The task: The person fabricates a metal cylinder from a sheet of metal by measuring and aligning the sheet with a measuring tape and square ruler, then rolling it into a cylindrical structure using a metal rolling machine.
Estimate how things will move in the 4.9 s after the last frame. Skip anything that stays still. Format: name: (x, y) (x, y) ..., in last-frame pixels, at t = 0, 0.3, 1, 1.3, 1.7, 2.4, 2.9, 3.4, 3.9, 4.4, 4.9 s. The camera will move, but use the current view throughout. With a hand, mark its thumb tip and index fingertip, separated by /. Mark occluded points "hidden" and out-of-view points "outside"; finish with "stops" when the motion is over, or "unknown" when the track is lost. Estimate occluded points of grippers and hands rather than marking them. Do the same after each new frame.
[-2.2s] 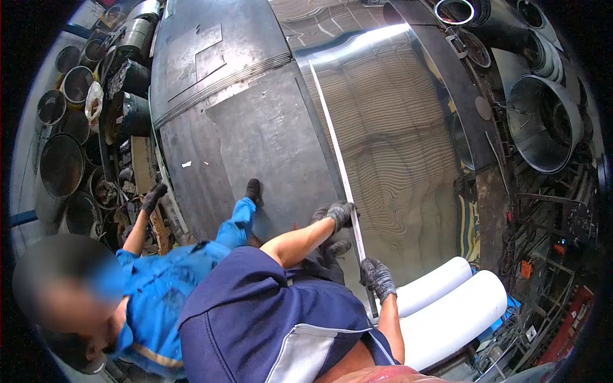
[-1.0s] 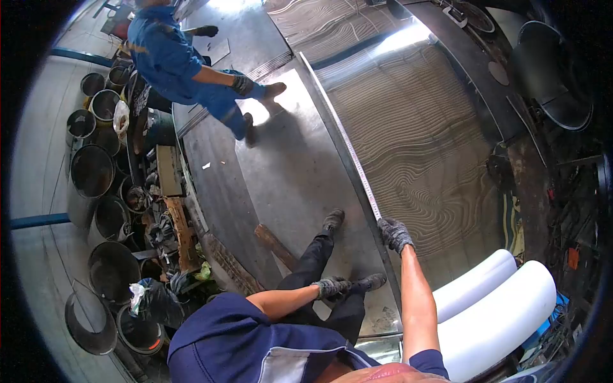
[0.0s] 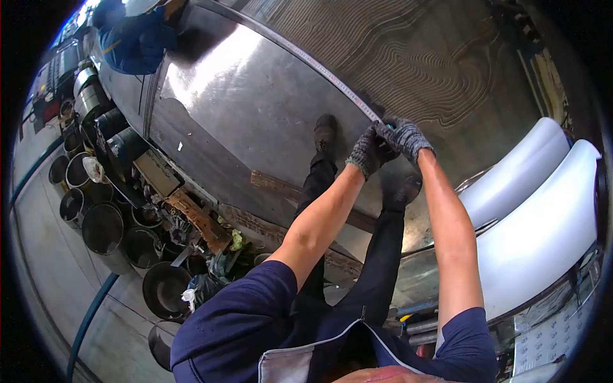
teal and black tape measure: (387, 131) (391, 131) (390, 131) (405, 150) (432, 183) (436, 178) (447, 194) (449, 196) (444, 196) (442, 192) (439, 191)
teal marker pen: hidden hidden hidden hidden hidden (445, 183) (451, 194) (457, 205) (456, 212) (457, 191) (454, 186)
left hand: (379, 126)/(389, 126) (389, 131)/(395, 128) (389, 129)/(396, 128) (402, 146)/(411, 146) (428, 178)/(430, 179) (432, 171)/(433, 174) (445, 191)/(446, 194) (446, 192)/(446, 196) (443, 190)/(441, 193) (444, 192)/(440, 194) (440, 189)/(436, 191)
right hand: (378, 128)/(383, 126) (380, 129)/(385, 125) (381, 129)/(385, 123) (399, 147)/(407, 145) (427, 181)/(432, 178) (437, 178)/(440, 177) (449, 197)/(453, 196) (451, 200)/(456, 200) (464, 207)/(455, 205) (455, 191)/(458, 189) (452, 185)/(455, 182)

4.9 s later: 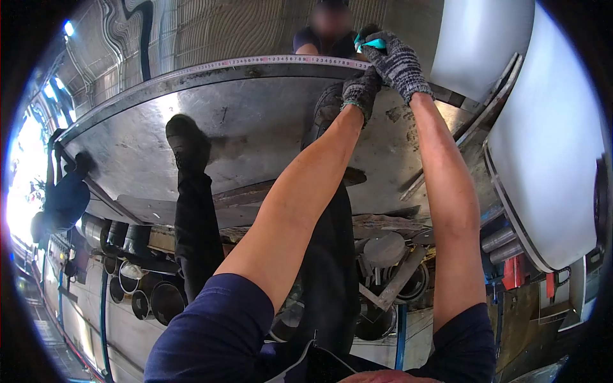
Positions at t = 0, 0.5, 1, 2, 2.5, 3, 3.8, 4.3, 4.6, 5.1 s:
teal and black tape measure: (376, 69) (374, 69) (374, 69) (372, 70) (376, 69) (347, 180) outside outside (144, 359) (137, 372)
teal marker pen: (374, 44) (368, 48) (369, 49) (366, 52) (379, 45) (360, 161) (388, 364) outside outside outside
left hand: (372, 66)/(374, 72) (375, 78)/(373, 74) (372, 74)/(369, 72) (370, 73)/(373, 76) (375, 71)/(376, 75) (338, 172)/(355, 166) outside outside (136, 356)/(138, 362) (128, 370)/(131, 373)
right hand: (363, 47)/(371, 35) (361, 51)/(368, 42) (361, 52)/(367, 43) (360, 56)/(364, 45) (373, 49)/(377, 40) (357, 175)/(359, 155) (403, 368)/(394, 360) outside outside outside

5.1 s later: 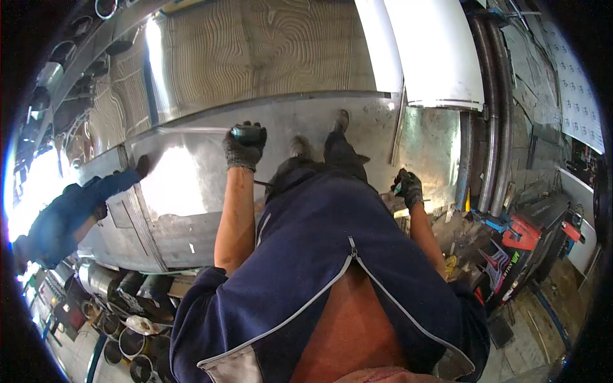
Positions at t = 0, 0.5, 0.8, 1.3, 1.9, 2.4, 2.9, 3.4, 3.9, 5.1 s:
teal and black tape measure: (244, 134) (267, 124) (284, 102) (435, 153) (493, 167) (507, 166) (530, 176) hidden hidden hidden
teal marker pen: (397, 189) (394, 186) (406, 168) (452, 149) (504, 172) (523, 174) (531, 174) (525, 169) hidden outside
left hand: (234, 131)/(243, 126) (255, 113)/(267, 110) (279, 77)/(292, 82) (450, 147)/(443, 144) (503, 165)/(497, 160) (510, 168)/(506, 171) (534, 179)/(530, 175) (532, 107)/(525, 101) (501, 86)/(488, 81) (474, 39)/(464, 27)
right hand: (401, 169)/(398, 177) (398, 170)/(395, 177) (405, 164)/(403, 164) (459, 149)/(446, 144) (506, 172)/(502, 166) (525, 173)/(521, 170) (529, 176)/(530, 173) (523, 166)/(520, 165) (516, 175)/(516, 175) outside

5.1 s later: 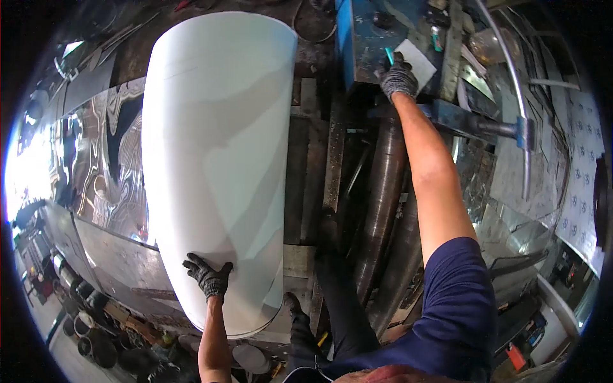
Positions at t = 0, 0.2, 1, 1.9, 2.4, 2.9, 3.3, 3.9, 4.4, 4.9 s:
left hand: (230, 267)/(189, 255) (229, 265)/(190, 255) (204, 341)/(193, 317) outside/(273, 382) outside/(240, 381) (171, 375)/(172, 371) (148, 362)/(148, 358) (123, 347)/(124, 342) (117, 335)/(117, 330) (105, 308)/(107, 307)
right hand: (377, 70)/(396, 57) (374, 72)/(384, 61) (361, 322)/(365, 317) (194, 364)/(194, 355) (238, 341)/(249, 336) (144, 348)/(149, 343) (171, 348)/(169, 342) (134, 352)/(135, 346) (122, 336)/(123, 331) (118, 326)/(121, 322)

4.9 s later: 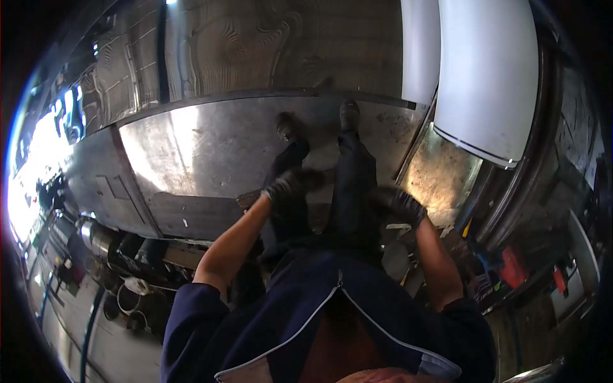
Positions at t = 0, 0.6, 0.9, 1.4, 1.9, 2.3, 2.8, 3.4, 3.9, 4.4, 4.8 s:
large mirror-finish metal sheet: (278, 48) (310, 43) (313, 34) (305, 29) (327, 50) (322, 50) (320, 51) (321, 47) (319, 45) (315, 40) (298, 35)
narrow brown wooden plank: (253, 199) (253, 199) (253, 199) (253, 199) (253, 199) (346, 176) (380, 133) (363, 128) (365, 140) (371, 136) (380, 113)
left hand: (315, 181)/(322, 177) (314, 87)/(314, 85) (312, 75)/(318, 75) (311, 73)/(318, 73) (309, 81)/(309, 83) (306, 73)/(308, 75) (309, 75)/(311, 77) stops
right hand: (383, 203)/(376, 196) (356, 86)/(351, 82) (356, 85)/(351, 83) (365, 82)/(356, 78) (366, 119)/(375, 116) (328, 176)/(339, 185) (362, 144)/(376, 155) (350, 153)/(366, 153) (371, 178)/(374, 187) (368, 183)/(371, 187) (378, 124)/(384, 124)

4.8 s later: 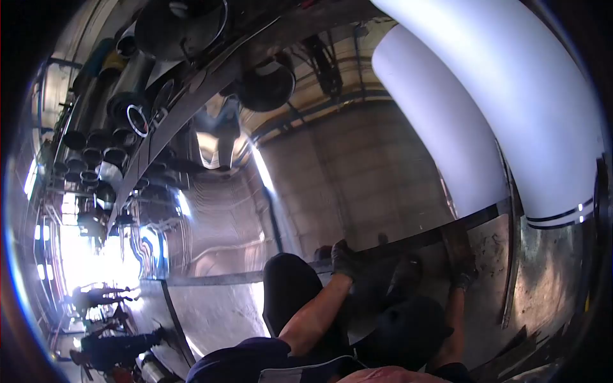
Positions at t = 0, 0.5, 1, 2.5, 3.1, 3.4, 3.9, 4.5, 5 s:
large mirror-finish metal sheet: (306, 182) (320, 191) (349, 175) (316, 167) (335, 169) (329, 187) (335, 176) (306, 191) (306, 191)
narrow brown wooden plank: (458, 245) (458, 242) (454, 234) (445, 242) (448, 238) (448, 236) (451, 235) hidden hidden
left hand: (346, 240)/(350, 242) (354, 239)/(358, 247) (380, 257)/(369, 250) (388, 255)/(387, 249) (393, 252)/(393, 243) (396, 259)/(391, 248) (392, 269)/(390, 255) (293, 316)/(292, 304) (282, 363)/(285, 350)
right hand: (461, 262)/(468, 257) (466, 256)/(471, 257) (459, 235)/(462, 238) (446, 233)/(454, 228) (445, 234)/(453, 230) (440, 241)/(451, 235) (445, 243)/(452, 241) (410, 375)/(393, 381) outside

